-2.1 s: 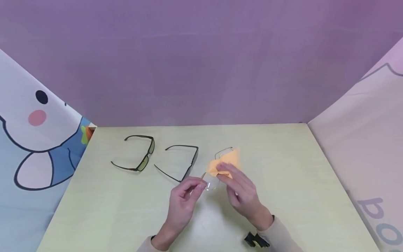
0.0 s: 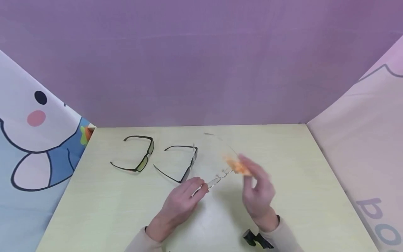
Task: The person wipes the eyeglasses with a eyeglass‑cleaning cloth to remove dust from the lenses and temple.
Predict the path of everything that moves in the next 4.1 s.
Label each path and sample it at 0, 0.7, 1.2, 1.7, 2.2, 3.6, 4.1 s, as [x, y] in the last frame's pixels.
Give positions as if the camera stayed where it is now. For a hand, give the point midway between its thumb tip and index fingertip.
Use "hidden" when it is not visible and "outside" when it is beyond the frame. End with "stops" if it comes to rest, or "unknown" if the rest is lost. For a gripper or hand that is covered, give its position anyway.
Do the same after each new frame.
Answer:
orange cleaning cloth: [237, 165] [226, 179] [228, 180] [227, 180] [223, 179] stops
right hand: [244, 166] [208, 183] [208, 182] [214, 178] [208, 182] stops

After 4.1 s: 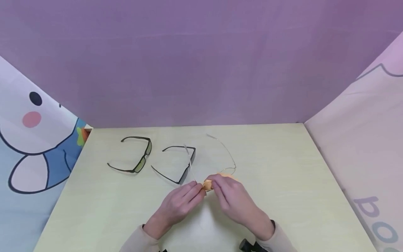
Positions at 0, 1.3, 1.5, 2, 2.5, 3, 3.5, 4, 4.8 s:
orange cleaning cloth: [218, 181] [224, 161] [223, 162] [223, 164] [225, 164] [227, 162] [226, 163] [223, 166] [228, 163]
right hand: [209, 183] [216, 171] [216, 171] [217, 171] [219, 172] [221, 171] [221, 172] [218, 174] [223, 168]

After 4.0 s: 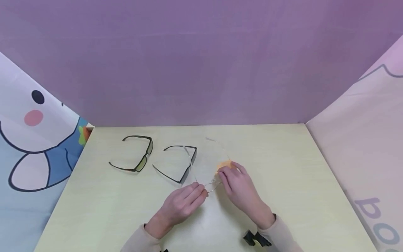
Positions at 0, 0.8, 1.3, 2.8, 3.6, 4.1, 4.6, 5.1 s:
thin gold-framed eyeglasses: [217, 177] [218, 177] [219, 177] [206, 156] [202, 152] [209, 156] [204, 154] [201, 153]
orange cleaning cloth: [225, 166] [230, 163] [231, 164] [233, 163] [206, 187] [207, 193] [210, 189] [212, 190]
left hand: [204, 194] [202, 191] [203, 192] [194, 175] [194, 176] [199, 181] [193, 181] [188, 181]
right hand: [219, 174] [225, 168] [226, 169] [236, 179] [208, 183] [208, 185] [210, 184] [211, 184]

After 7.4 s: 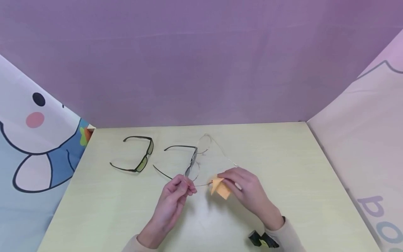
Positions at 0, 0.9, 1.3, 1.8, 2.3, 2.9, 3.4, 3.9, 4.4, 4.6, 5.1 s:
thin gold-framed eyeglasses: [200, 157] [214, 175] [212, 172] [216, 176] [214, 173] [217, 176] [222, 179] [219, 177] [222, 177] [221, 177] [227, 182]
orange cleaning cloth: [220, 188] [222, 161] [221, 167] [222, 163] [219, 170] [217, 171] [224, 164] [214, 171] [215, 170] [213, 174] [230, 171]
left hand: [189, 183] [201, 200] [198, 196] [203, 200] [201, 198] [203, 200] [208, 203] [206, 201] [207, 201] [206, 200] [207, 203]
right hand: [220, 178] [227, 156] [224, 164] [227, 160] [221, 167] [221, 169] [229, 161] [220, 169] [222, 168] [219, 173] [234, 167]

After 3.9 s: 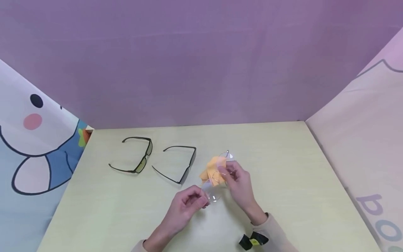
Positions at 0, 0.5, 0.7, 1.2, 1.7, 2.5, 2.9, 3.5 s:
thin gold-framed eyeglasses: [219, 178] [221, 178] [220, 178] [226, 183] [227, 184] [228, 175] [226, 176] [223, 176]
orange cleaning cloth: [213, 172] [214, 170] [213, 174] [229, 172] [235, 176] [245, 188] stops
left hand: [206, 201] [206, 202] [205, 201] [207, 204] [208, 203] [213, 185] [212, 183] [209, 181]
right hand: [219, 170] [221, 169] [218, 174] [233, 167] [238, 173] [250, 185] stops

